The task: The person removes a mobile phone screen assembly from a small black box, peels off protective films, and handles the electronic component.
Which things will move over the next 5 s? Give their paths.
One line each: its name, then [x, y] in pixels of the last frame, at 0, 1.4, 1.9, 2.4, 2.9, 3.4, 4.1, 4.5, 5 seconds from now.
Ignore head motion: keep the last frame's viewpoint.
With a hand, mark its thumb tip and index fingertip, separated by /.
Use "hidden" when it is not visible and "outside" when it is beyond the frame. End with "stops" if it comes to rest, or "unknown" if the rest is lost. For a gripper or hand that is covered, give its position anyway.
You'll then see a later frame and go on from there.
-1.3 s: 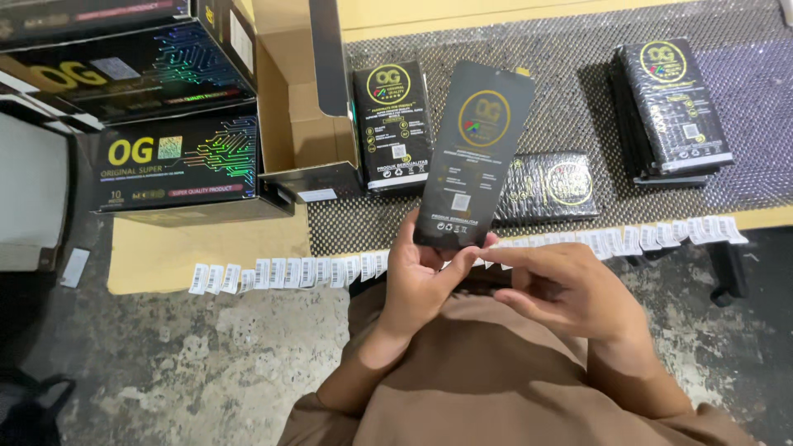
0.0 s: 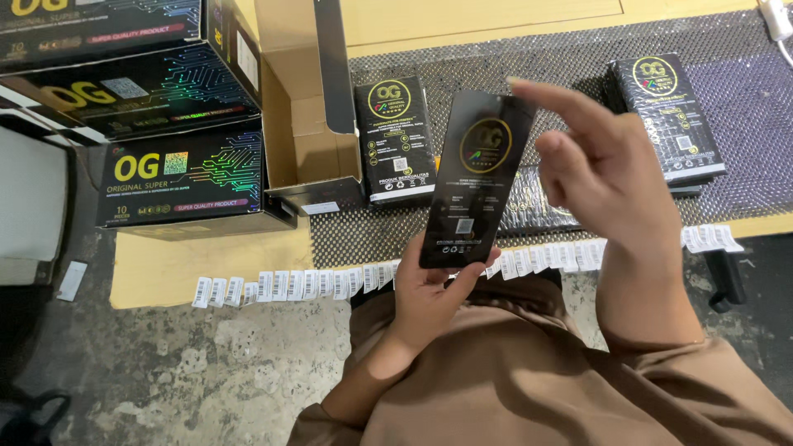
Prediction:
black phone screen assembly with OG logo film: [477, 180] [477, 178] [476, 174] [474, 171] [475, 159] [479, 160] [512, 193] [516, 187] [526, 182]
left hand: [480, 267]/[459, 230] [440, 257]/[452, 217] [438, 250]/[452, 213] [440, 246]/[451, 208] [439, 233]/[453, 196] [446, 241]/[457, 199] [498, 284]/[474, 216] [493, 264]/[477, 213] [494, 260]/[473, 212]
right hand: [543, 141]/[511, 99] [485, 222]/[478, 194] [475, 258]/[473, 176] [480, 242]/[479, 178] [474, 239]/[478, 162] [486, 255]/[470, 200] [531, 215]/[514, 223] [532, 211]/[513, 218] [540, 210]/[521, 211]

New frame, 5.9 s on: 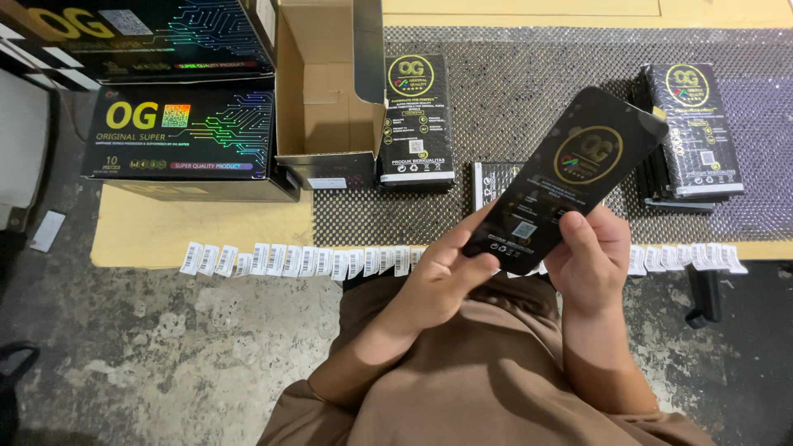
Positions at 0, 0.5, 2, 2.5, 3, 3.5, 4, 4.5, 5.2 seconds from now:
black phone screen assembly with OG logo film: [564, 180] [568, 186] [545, 188] [547, 185] [520, 197] [523, 197] [525, 197] [531, 197] [506, 200]
left hand: [484, 258]/[503, 210] [469, 235]/[530, 219] [486, 239]/[500, 225] [481, 241]/[501, 209] [500, 237]/[501, 227] [460, 216]/[507, 207] [480, 228]/[495, 212] [484, 234]/[506, 204] [495, 233]/[494, 207]
right hand: [573, 214]/[553, 200] [586, 213]/[563, 213] [551, 217]/[537, 214] [556, 212]/[538, 209] [528, 215]/[513, 208] [533, 219]/[520, 204] [531, 224]/[521, 213] [538, 220]/[527, 209] [528, 220]/[517, 208]

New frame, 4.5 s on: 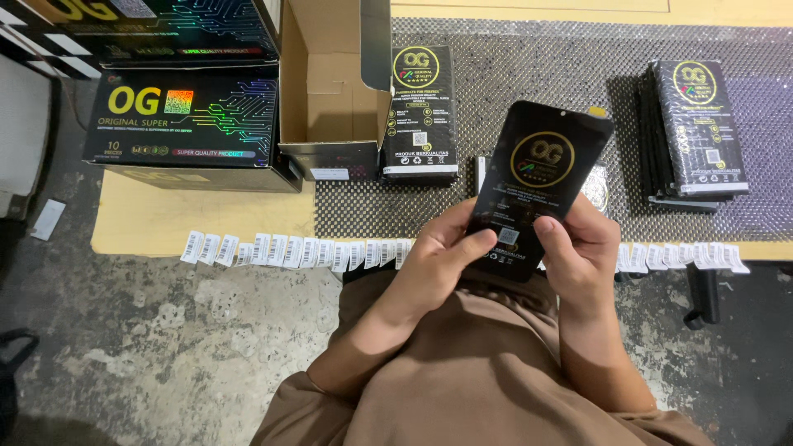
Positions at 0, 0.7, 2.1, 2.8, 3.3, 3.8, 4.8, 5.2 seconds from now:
black phone screen assembly with OG logo film: [535, 191] [511, 193] [476, 164] [480, 167] [481, 175] stops
left hand: [487, 227]/[510, 197] [498, 227]/[498, 201] [470, 215]/[457, 187] [470, 216]/[456, 188] [477, 217]/[464, 189] [469, 220]/[455, 192] [476, 222]/[467, 197] [477, 219]/[471, 201]
right hand: [542, 215]/[531, 204] [533, 214]/[521, 202] [491, 227]/[512, 189] [505, 237]/[508, 198] [524, 224]/[519, 193] [499, 228]/[505, 190] [486, 234]/[496, 216] [530, 213]/[506, 211]

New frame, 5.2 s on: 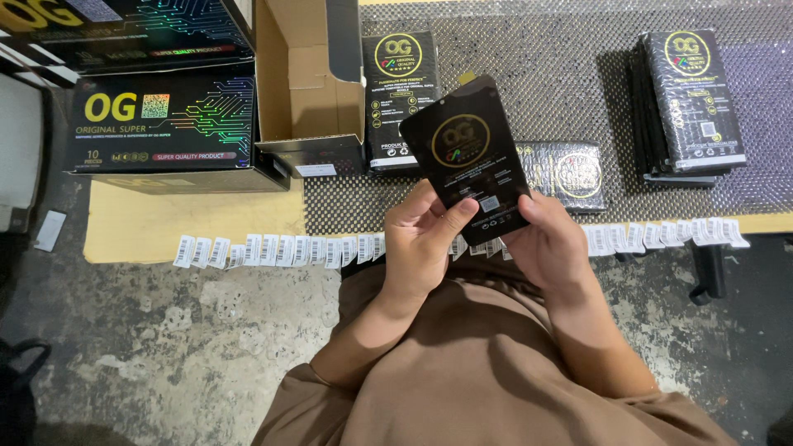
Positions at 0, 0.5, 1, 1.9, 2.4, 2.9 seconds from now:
black phone screen assembly with OG logo film: [470, 162] [474, 168] [473, 164] [506, 192] [518, 159] [455, 135]
left hand: [465, 208]/[458, 190] [469, 208]/[463, 189] [468, 209]/[462, 191] [482, 219]/[474, 185] [506, 249]/[481, 183] [446, 205]/[463, 159]
right hand: [517, 199]/[493, 199] [503, 209]/[499, 188] [505, 214]/[496, 183] [503, 232]/[498, 202] [512, 206]/[507, 176] [497, 235]/[538, 144]

